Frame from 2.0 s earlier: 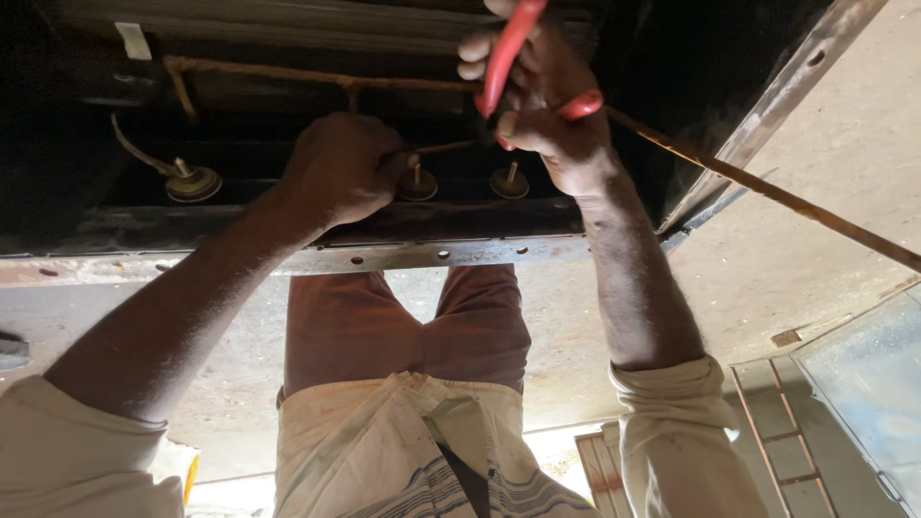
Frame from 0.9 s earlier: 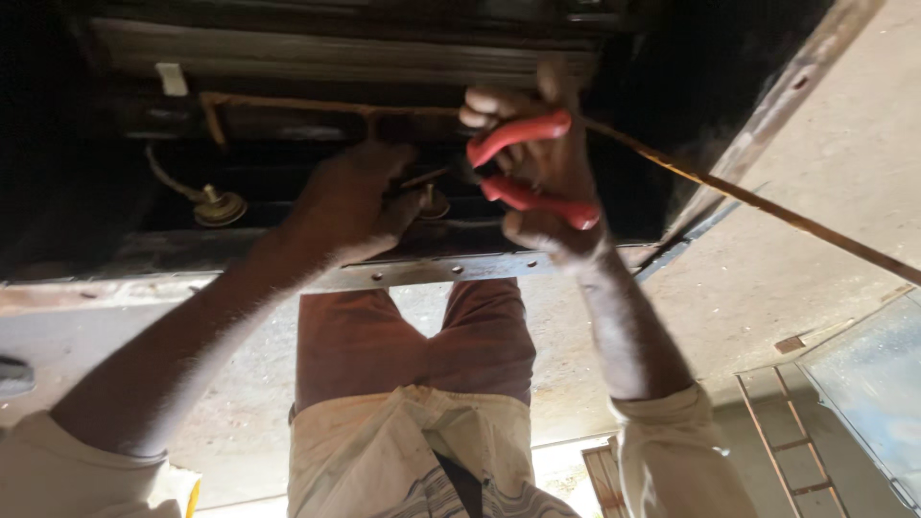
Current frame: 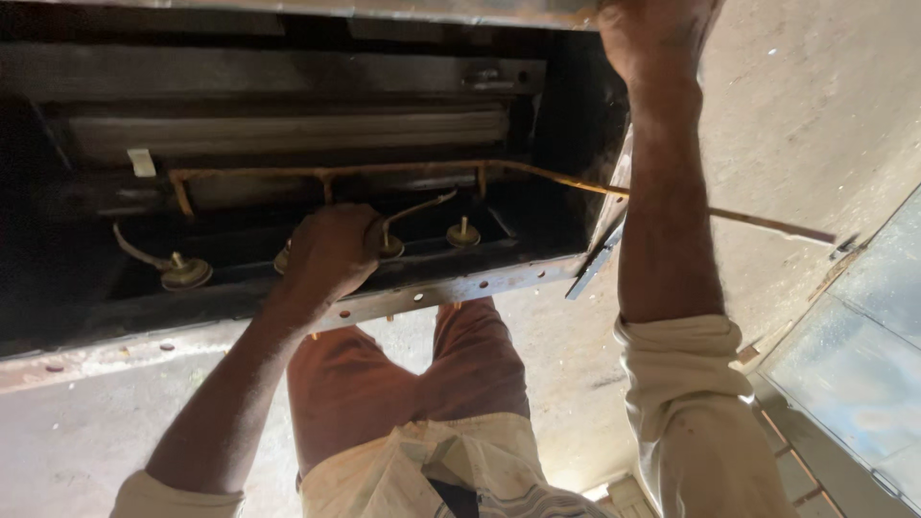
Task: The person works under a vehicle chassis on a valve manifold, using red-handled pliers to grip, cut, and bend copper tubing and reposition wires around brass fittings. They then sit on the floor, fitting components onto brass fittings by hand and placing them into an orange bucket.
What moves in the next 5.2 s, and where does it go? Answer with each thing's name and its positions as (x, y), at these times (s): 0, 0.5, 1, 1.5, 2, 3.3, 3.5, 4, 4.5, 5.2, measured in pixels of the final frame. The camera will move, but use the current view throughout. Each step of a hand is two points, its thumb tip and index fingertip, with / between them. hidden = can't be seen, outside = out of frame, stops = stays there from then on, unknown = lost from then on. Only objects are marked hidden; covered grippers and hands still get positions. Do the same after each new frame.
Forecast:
flat pointed steel blade: (597, 259) (599, 252) (601, 247) (485, 236) (403, 233) (389, 334) (386, 352) (593, 254) (596, 238) (587, 250)
short wire lead: (414, 210) (421, 215) (401, 216) (434, 216) (426, 216) (421, 212) (421, 212) (416, 206) (397, 214) (395, 218)
left hand: (382, 222)/(370, 230) (389, 242)/(369, 258) (360, 247)/(343, 248) (409, 244)/(397, 258) (398, 252)/(402, 249) (336, 364)/(344, 355) (284, 464)/(261, 462) (390, 214)/(388, 211) (380, 214)/(389, 210) (386, 213)/(401, 206)

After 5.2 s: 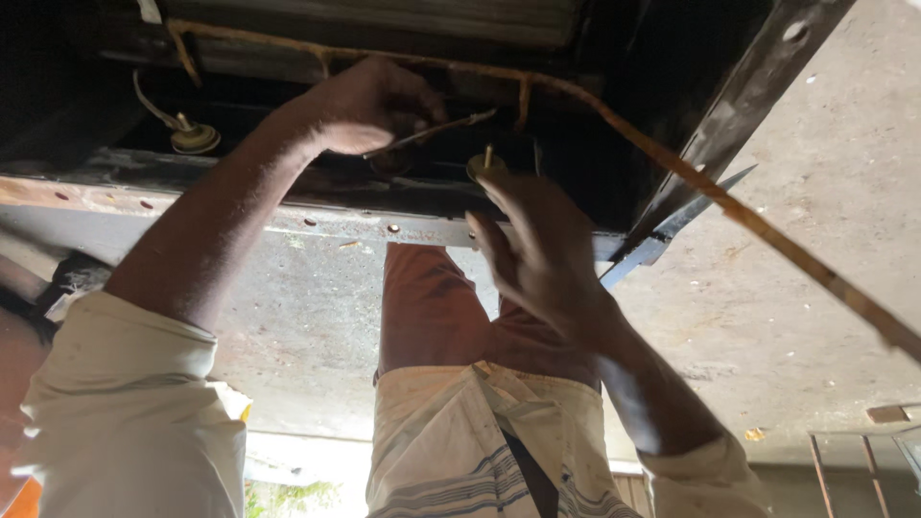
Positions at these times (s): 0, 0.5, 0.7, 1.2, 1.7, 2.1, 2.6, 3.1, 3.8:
red-handled pliers: hidden hidden hidden hidden hidden (409, 101) (396, 81) (410, 88) (358, 74)
short wire lead: (429, 132) (420, 137) (422, 131) (437, 132) (447, 136) (380, 133) (428, 127) (431, 135) (421, 113)
left hand: (420, 124)/(441, 120) (245, 265)/(273, 220) (223, 338)/(232, 310) (402, 168)/(381, 157) (393, 148)/(387, 146) (346, 106)/(377, 76) (369, 90)/(419, 96) (372, 96)/(420, 95) (343, 105)/(380, 87)
right hand: (480, 222)/(493, 184) (444, 164)/(452, 114) (443, 166)/(455, 111) unknown

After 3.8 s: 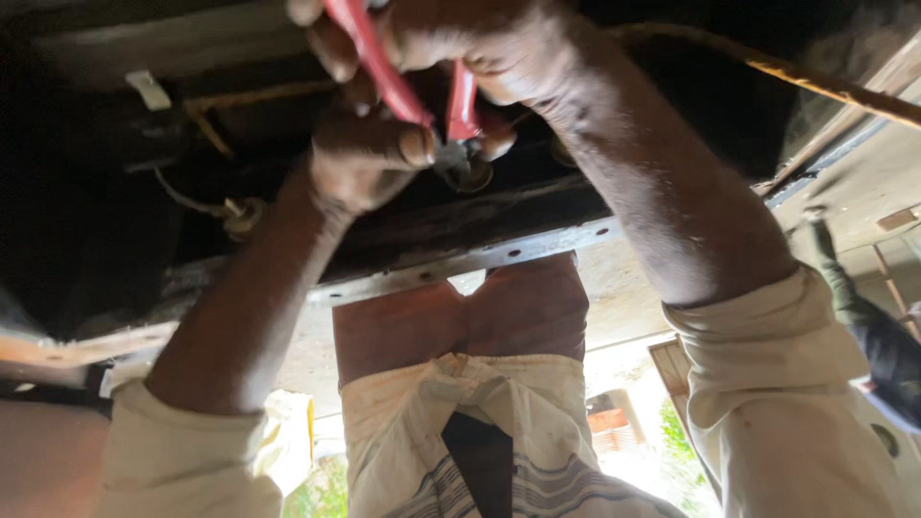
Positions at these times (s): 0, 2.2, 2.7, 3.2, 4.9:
red-handled pliers: (429, 94) hidden (454, 83) (482, 98) (378, 1)
left hand: (433, 142)/(458, 100) (476, 124)/(471, 130) (521, 85)/(511, 58) (512, 120)/(514, 31) (482, 116)/(487, 103)

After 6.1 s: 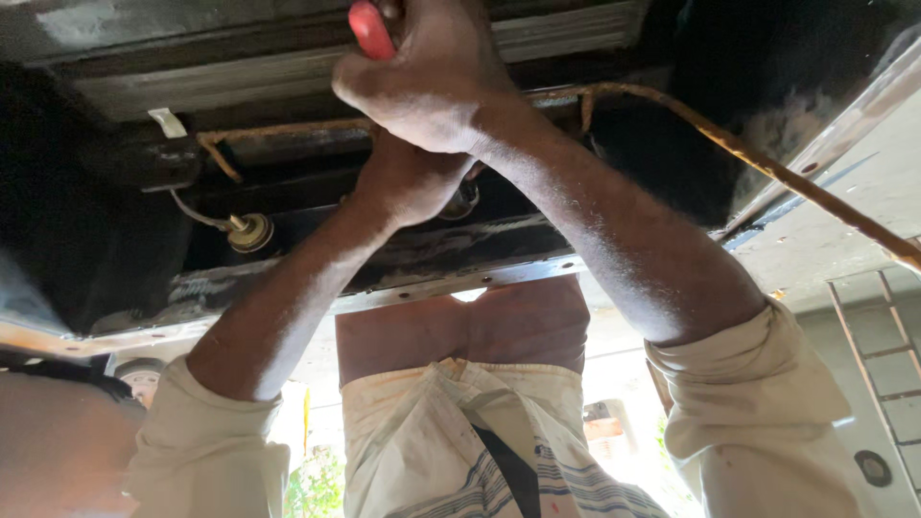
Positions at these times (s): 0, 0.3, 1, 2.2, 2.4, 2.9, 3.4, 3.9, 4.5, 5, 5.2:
red-handled pliers: (381, 43) (376, 87) (442, 113) (436, 108) (433, 113) (628, 232) (585, 249) (581, 249) (559, 251) (556, 263) (555, 264)
left hand: (489, 140)/(482, 120) (470, 120)/(456, 100) (420, 115)/(428, 86) (383, 102)/(427, 113) (429, 128)/(436, 111) (556, 227)/(577, 177) (472, 212)/(467, 170) (473, 197)/(477, 172) (469, 181)/(471, 164) stops
right hand: (360, 77)/(376, 40) (343, 114)/(319, 39) (401, 113)/(414, 61) (400, 62)/outside (449, 76)/(382, 3) (709, 267)/(776, 189) (598, 325)/(679, 255) (602, 340)/(678, 267) (563, 325)/(624, 270) (566, 349)/(607, 287) (573, 342)/(615, 292)

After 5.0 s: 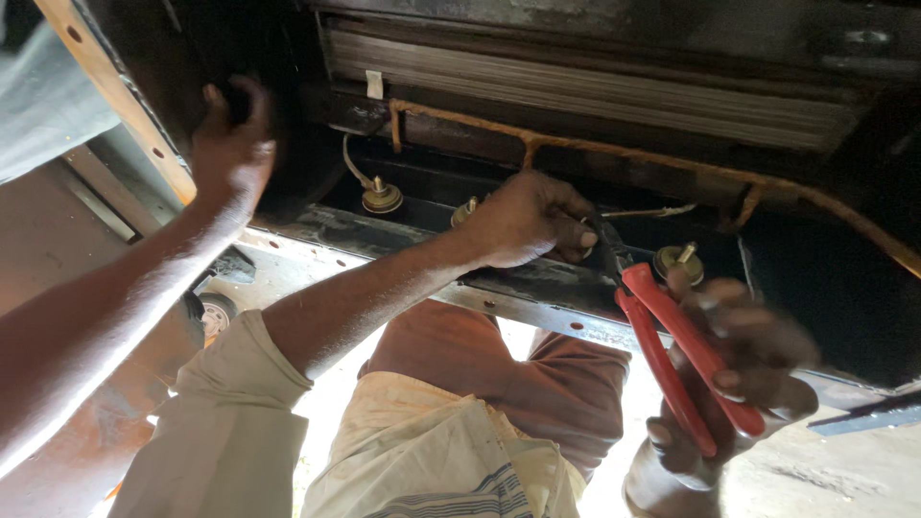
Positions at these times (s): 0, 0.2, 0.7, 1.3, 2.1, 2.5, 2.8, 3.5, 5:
red-handled pliers: (662, 324) (660, 325) (656, 320) (663, 322) (673, 309) (632, 292) (637, 296) (742, 328) (876, 308)
short wire lead: (640, 213) (642, 214) (641, 211) (670, 212) hidden hidden hidden (664, 213) (652, 221)
left hand: (589, 237)/(596, 225) (585, 241)/(590, 228) (587, 247)/(590, 221) (687, 243)/(679, 208) (692, 239)/(693, 233) (714, 233)/(709, 216) (757, 225)/(722, 241) (696, 167)/(688, 159) (586, 216)/(597, 190)
right hand: (640, 416)/(711, 370) (651, 411)/(718, 379) (629, 418)/(694, 380) (653, 412)/(709, 371) (657, 426)/(739, 364) (654, 373)/(732, 355) (614, 376)/(752, 329) (736, 420)/outside (895, 406)/outside

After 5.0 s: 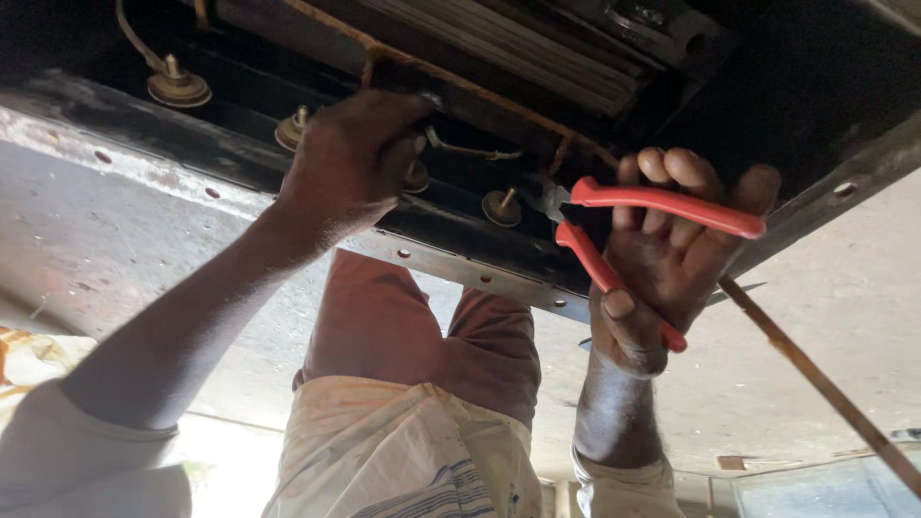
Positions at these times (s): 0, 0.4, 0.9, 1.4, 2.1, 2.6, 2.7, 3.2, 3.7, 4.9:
red-handled pliers: (612, 227) (547, 186) (581, 158) (584, 154) (542, 144) (501, 94) (503, 97) (509, 154) (497, 410) (670, 502)
short wire lead: (472, 151) (480, 153) (490, 156) (498, 158) (460, 157) (442, 159) (443, 160) (460, 160) (479, 155) (579, 206)
left hand: (414, 138)/(426, 111) (455, 191)/(450, 170) (510, 200)/(494, 165) (489, 185)/(488, 175) (398, 163)/(418, 158) (388, 167)/(389, 164) (388, 170)/(404, 172) (385, 182)/(393, 177) (439, 151)/(449, 135) (501, 224)/(521, 181)
right hand: (611, 297)/(776, 174) (525, 255)/(656, 127) (598, 180)/(632, 133) (616, 171)/(649, 126) (520, 148)/(562, 101) (456, 115)/(484, 73) (462, 122)/(489, 95) (472, 174)/(512, 98) (520, 500)/(593, 465) outside/(717, 466)

